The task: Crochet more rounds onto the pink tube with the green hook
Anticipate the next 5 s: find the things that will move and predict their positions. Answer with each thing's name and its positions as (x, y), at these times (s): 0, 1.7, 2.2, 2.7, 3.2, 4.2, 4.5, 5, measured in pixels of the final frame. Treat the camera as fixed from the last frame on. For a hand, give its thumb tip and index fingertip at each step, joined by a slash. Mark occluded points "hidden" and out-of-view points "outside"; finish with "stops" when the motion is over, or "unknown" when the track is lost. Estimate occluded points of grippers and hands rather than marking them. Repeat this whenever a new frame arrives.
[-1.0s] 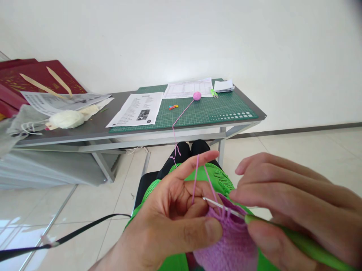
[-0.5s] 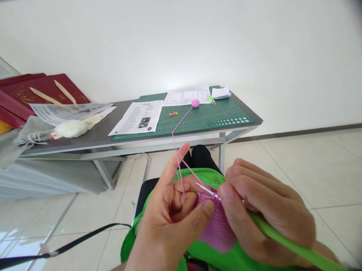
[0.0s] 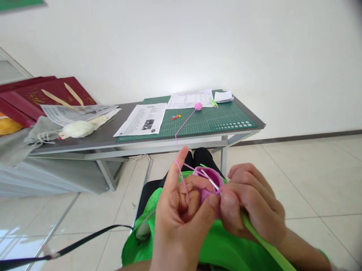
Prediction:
green crochet hook: (252, 230) hidden (303, 261) (268, 227) (285, 236) (307, 198) (312, 190) (301, 178)
pink crocheted tube: (208, 188) (235, 250) (241, 251) (240, 250) (238, 240) (249, 207) (251, 199) (249, 192)
pink yarn strand: (180, 169) (208, 182) (214, 188) (211, 185) (203, 175) (195, 182) (183, 172) (176, 160)
left hand: (217, 188)/(182, 148) (241, 253)/(229, 175) (245, 258)/(239, 183) (254, 246)/(235, 178) (253, 224)/(221, 160) (205, 186)/(213, 174) (193, 174)/(195, 161) (172, 155)/(175, 143)

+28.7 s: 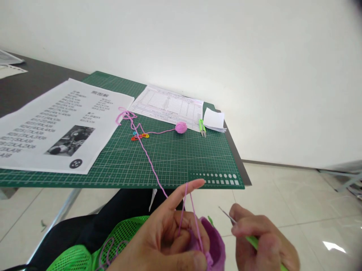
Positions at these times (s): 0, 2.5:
green crochet hook: (253, 241) (203, 135)
pink crocheted tube: (208, 245) (182, 129)
pink yarn strand: (162, 188) (58, 91)
left hand: (216, 258)/(203, 185) (79, 54)/(76, 49)
right hand: (260, 233)/(232, 237) (183, 120)/(183, 128)

